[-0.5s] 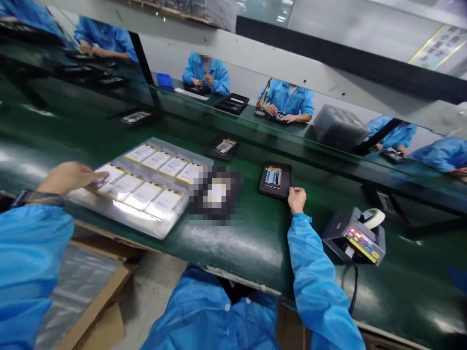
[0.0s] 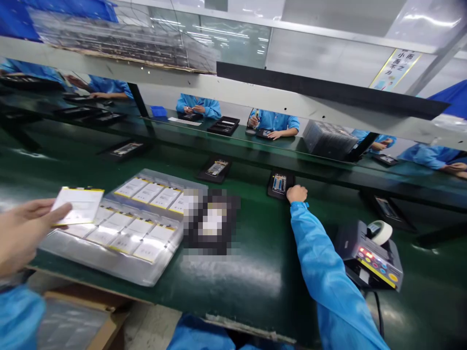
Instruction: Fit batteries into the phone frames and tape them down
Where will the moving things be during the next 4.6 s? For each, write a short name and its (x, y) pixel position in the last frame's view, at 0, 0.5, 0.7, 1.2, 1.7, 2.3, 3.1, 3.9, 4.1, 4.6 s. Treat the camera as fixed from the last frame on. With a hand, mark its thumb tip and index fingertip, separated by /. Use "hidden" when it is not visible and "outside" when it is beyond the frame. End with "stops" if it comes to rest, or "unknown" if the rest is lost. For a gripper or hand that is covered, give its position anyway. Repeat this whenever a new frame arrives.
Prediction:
open phone frame with blue adhesive strips: (279, 183) (279, 184) (279, 184) (266, 213) (262, 218) (262, 217) (256, 213) (250, 229) (251, 224) (254, 213)
white battery with yellow edges: (171, 217) (237, 212) (244, 211) (247, 214) (255, 218) (256, 217) (256, 222) (257, 233) (258, 232) (257, 216)
right hand: (291, 190)/(295, 190) (284, 181)/(286, 184) (282, 182)/(284, 185) (272, 217)/(273, 219) (269, 224)/(269, 225) (268, 226)/(269, 226) (260, 239)/(264, 232) (259, 242)/(260, 241) (259, 242)/(262, 245) (254, 236)/(259, 244)

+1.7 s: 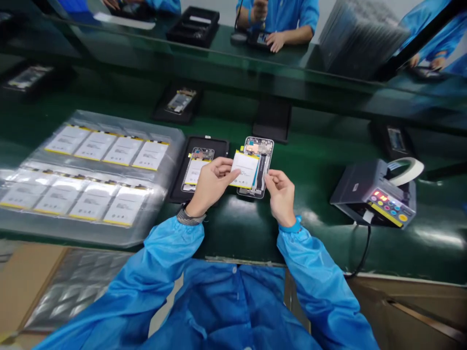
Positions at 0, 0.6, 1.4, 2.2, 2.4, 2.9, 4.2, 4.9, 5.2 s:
open phone frame with blue adhesive strips: (255, 167) (255, 167) (245, 163) (238, 185) (240, 177) (245, 163) (253, 184) (249, 188) (248, 191)
white battery with yellow edges: (244, 170) (246, 171) (238, 185) (233, 212) (235, 205) (241, 172) (252, 187) (248, 193) (248, 196)
left hand: (246, 174)/(237, 167) (244, 174)/(235, 167) (235, 181)/(227, 178) (222, 199)/(227, 197) (224, 197)/(226, 192) (240, 174)/(233, 166) (255, 184)/(247, 181) (256, 184)/(252, 179) (257, 185)/(252, 181)
right hand: (265, 175)/(265, 175) (264, 179)/(265, 177) (252, 195)/(257, 186) (252, 199)/(252, 198) (252, 198)/(255, 202) (246, 191)/(252, 198) (258, 183)/(259, 183) (255, 185)/(257, 186) (254, 185)/(256, 185)

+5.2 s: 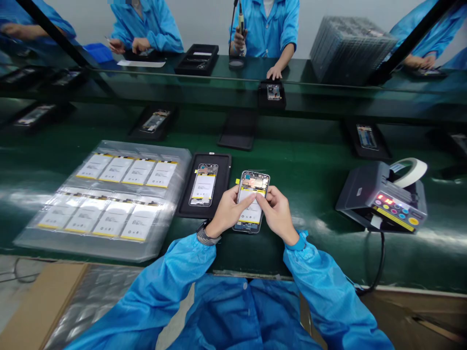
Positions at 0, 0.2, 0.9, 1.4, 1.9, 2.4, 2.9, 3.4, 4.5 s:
open phone frame with blue adhesive strips: (251, 201) (250, 202) (253, 204) (255, 208) (255, 207) (257, 210) (255, 208) (256, 197) (256, 199)
white battery with yellow edges: (250, 206) (250, 207) (251, 209) (254, 213) (253, 213) (255, 214) (255, 213) (257, 199) (257, 200)
small piece of white tape: hidden hidden hidden hidden hidden hidden (379, 221) (379, 221) (322, 223)
left hand: (258, 195)/(255, 192) (256, 191)/(254, 192) (255, 195)/(255, 193) (258, 198)/(258, 197) (256, 200)/(255, 202) (260, 204)/(256, 207) (260, 196)/(258, 196) (261, 196)/(256, 188) (259, 197)/(256, 187)
right hand: (256, 196)/(258, 195) (254, 197)/(257, 198) (259, 196)/(261, 201) (260, 199)/(261, 201) (260, 201)/(260, 201) (261, 207)/(262, 206) (259, 197)/(260, 198) (391, 226)/(388, 234) (322, 220)/(324, 226)

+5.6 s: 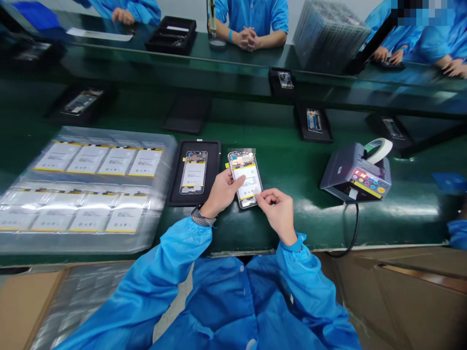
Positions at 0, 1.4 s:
open phone frame with blue adhesive strips: (246, 178) (250, 168)
white battery with yellow edges: (247, 181) (249, 168)
right hand: (256, 195)/(260, 199) (251, 179)/(253, 180)

